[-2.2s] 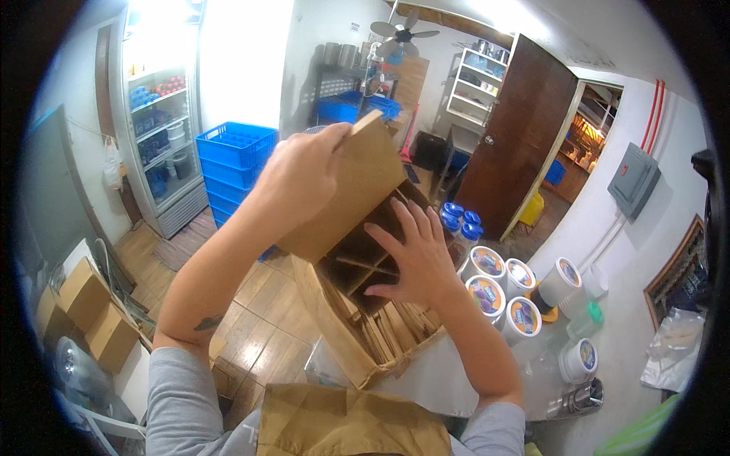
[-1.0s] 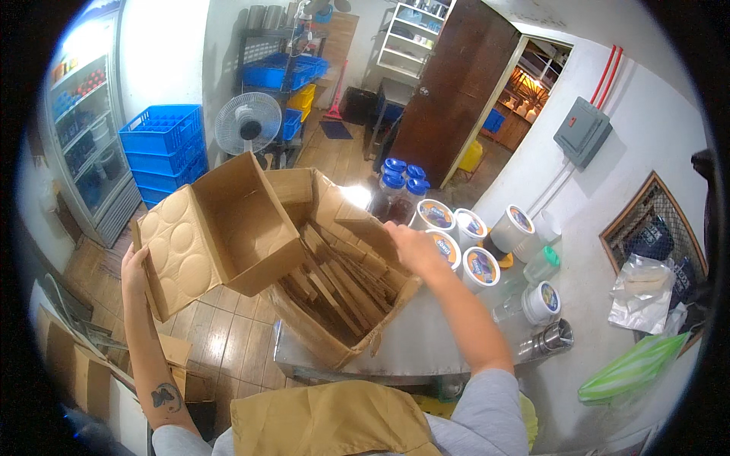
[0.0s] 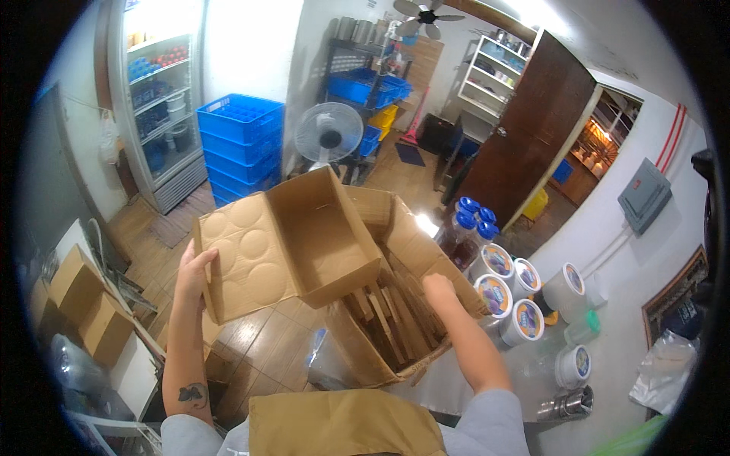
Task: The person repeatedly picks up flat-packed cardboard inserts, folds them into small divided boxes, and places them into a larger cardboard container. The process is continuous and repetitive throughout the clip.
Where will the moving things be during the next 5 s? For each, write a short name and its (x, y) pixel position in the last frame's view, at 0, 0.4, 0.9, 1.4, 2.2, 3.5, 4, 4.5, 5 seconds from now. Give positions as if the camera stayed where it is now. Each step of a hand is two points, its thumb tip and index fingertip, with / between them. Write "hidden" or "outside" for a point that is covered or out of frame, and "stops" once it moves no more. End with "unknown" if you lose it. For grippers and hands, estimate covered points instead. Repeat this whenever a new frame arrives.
small brown cardboard box with lid: (291, 245) (302, 258) (290, 247) (316, 274) (290, 281) (238, 291) (215, 311) (246, 331) (275, 338)
left hand: (214, 249)/(212, 230) (228, 264)/(211, 223) (308, 252)/(286, 221) (304, 278)/(291, 252) (233, 348)/(231, 338) (181, 332)/(174, 312) (207, 336)/(201, 324) (247, 362)/(241, 347) (257, 351)/(235, 326)
right hand: (430, 288)/(430, 288) (383, 261)/(401, 230) (329, 326)/(320, 281) (396, 293)/(443, 231) (382, 287)/(374, 262) (311, 294)/(295, 284) (260, 346)/(273, 348) (269, 345)/(296, 285) (295, 372)/(285, 349)

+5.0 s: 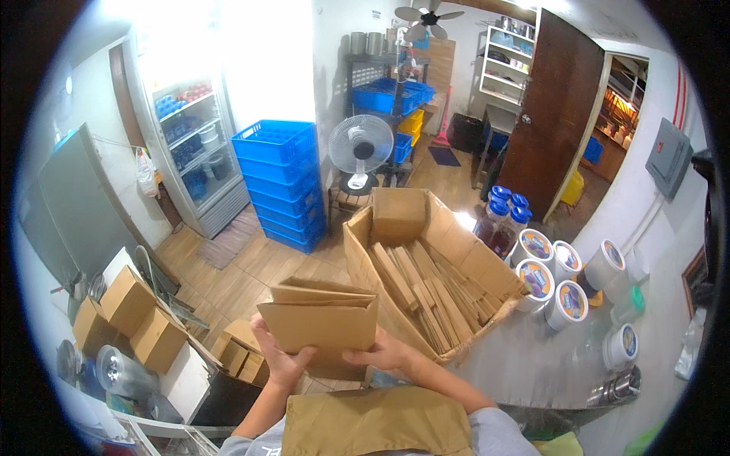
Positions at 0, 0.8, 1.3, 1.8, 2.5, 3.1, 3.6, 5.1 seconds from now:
small brown cardboard box with lid: (323, 325) (431, 239) (438, 262) (431, 268) (425, 269) (418, 264) (411, 273) hidden
left hand: (307, 339)/(286, 319) (425, 232)/(431, 212) (402, 312)/(418, 306) (396, 309)/(408, 304) (401, 330)/(404, 305) (409, 317)/(407, 305) (406, 312)/(407, 303) (116, 309)/(109, 320)
right hand: (341, 355)/(332, 334) (466, 276)/(465, 258) (463, 301)/(469, 288) (456, 304)/(468, 291) (443, 329)/(451, 327) (430, 283)/(441, 270) (414, 284)/(422, 283) (408, 280)/(410, 258)

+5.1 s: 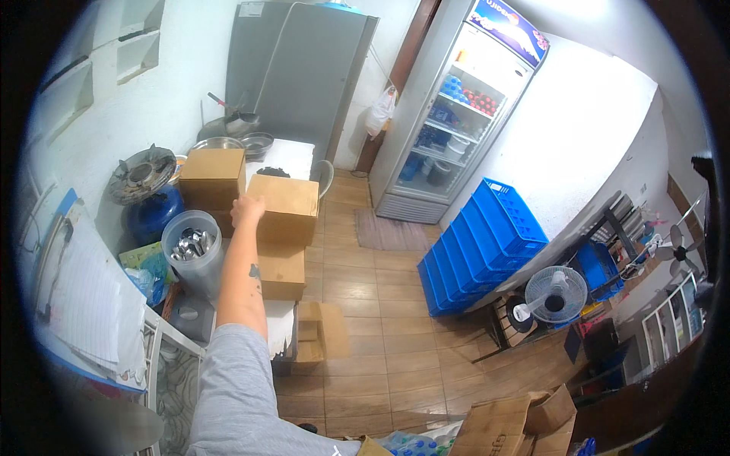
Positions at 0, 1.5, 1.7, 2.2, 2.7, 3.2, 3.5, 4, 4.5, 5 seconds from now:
small brown cardboard box with lid: (283, 209) hidden hidden (523, 433) outside outside outside (573, 440) outside (537, 448)
left hand: (263, 201)/(243, 195) (293, 207)/(288, 160) unknown
right hand: outside outside outside outside outside outside (534, 452)/(548, 449) unknown

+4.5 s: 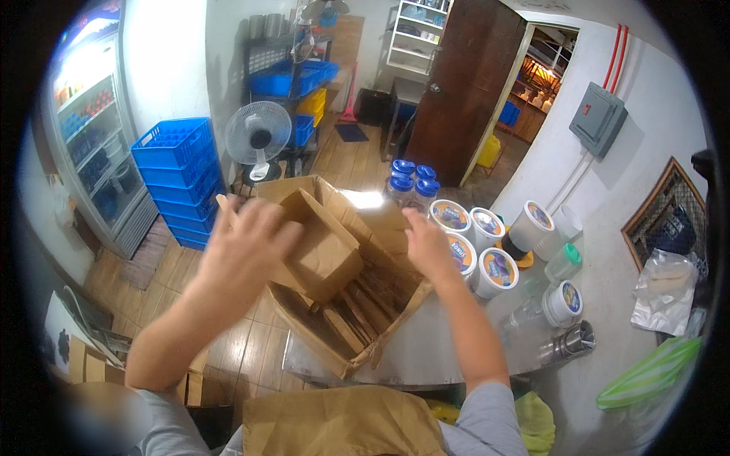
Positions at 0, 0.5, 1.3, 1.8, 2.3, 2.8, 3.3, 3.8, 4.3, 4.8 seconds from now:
small brown cardboard box with lid: (310, 245) (311, 239) (311, 239) (316, 238) (304, 233) (321, 229) (301, 215) (195, 248) (210, 289) (204, 285)
cardboard divider insert: (390, 228) (391, 247) (389, 280) hidden hidden hidden hidden hidden hidden hidden
left hand: (270, 261)/(294, 235) (380, 289)/(386, 275) (376, 314)/(376, 302) (315, 292)/(302, 271) (330, 281)/(278, 242) (293, 242)/(274, 228) (260, 239)/(264, 260) (154, 297)/(169, 303) (197, 364)/(209, 361) (156, 365)/(173, 329)
right hand: (408, 229)/(406, 209) (400, 239)/(395, 223) (370, 250)/(365, 245) (361, 222)/(363, 225) (316, 246)/(323, 224) (344, 237)/(348, 222) (317, 270)/(324, 264) (291, 349)/(281, 330) (239, 270)/(241, 247) (221, 315)/(213, 299)

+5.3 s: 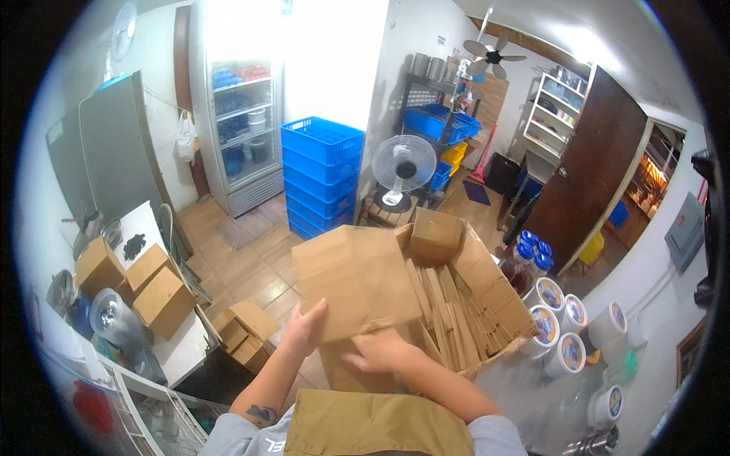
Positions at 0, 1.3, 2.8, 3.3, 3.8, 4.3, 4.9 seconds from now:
small brown cardboard box with lid: (356, 291) (400, 228) (465, 229) (487, 289) (484, 290) (477, 288) (438, 292)
left hand: (321, 300)/(320, 291) (378, 296)/(406, 251) (466, 262)/(466, 249) (425, 323)/(434, 310) (420, 326)/(429, 320) (414, 331)/(433, 315) (420, 327)/(427, 308)
right hand: (348, 354)/(346, 327) (410, 290)/(437, 247) (526, 284)/(504, 281) (500, 309)/(511, 294) (492, 312)/(513, 298) (487, 312)/(507, 297) (452, 330)/(461, 306)

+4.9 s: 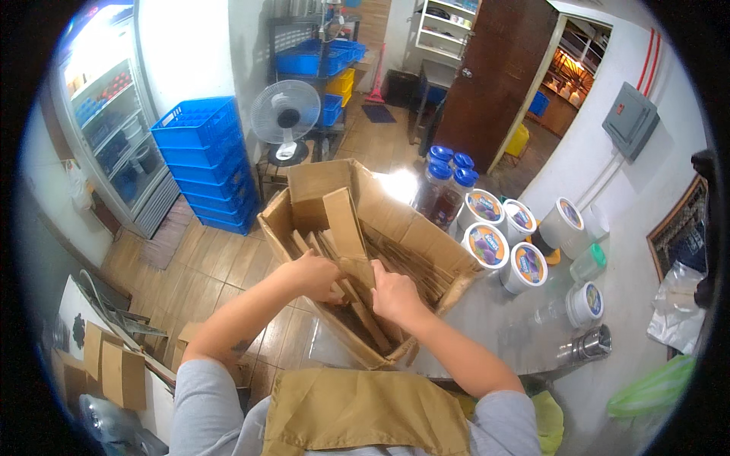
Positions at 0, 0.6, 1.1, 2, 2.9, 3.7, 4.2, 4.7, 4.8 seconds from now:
small brown cardboard box with lid: (351, 249) (355, 255) (352, 256) (355, 273) hidden hidden hidden hidden hidden
small brown cardboard box with lid: (122, 376) (122, 376) (122, 376) (122, 376) (122, 376) (124, 376) (123, 370) (131, 368) (151, 365)
left hand: (338, 306)/(340, 279) (291, 311)/(287, 277) (323, 286)/(322, 267) (320, 288)/(317, 270) (323, 288)/(308, 255) (124, 398)/(122, 402) (124, 387)/(124, 398) (168, 384)/(170, 389) (186, 386)/(188, 384)
right hand: (377, 294)/(378, 264) (361, 273)/(369, 246) (359, 273)/(364, 245) (347, 265)/(351, 252) (354, 272)/(361, 263) (314, 268)/(315, 252) (276, 300)/(272, 288) (180, 331)/(175, 315) (164, 308)/(162, 292)

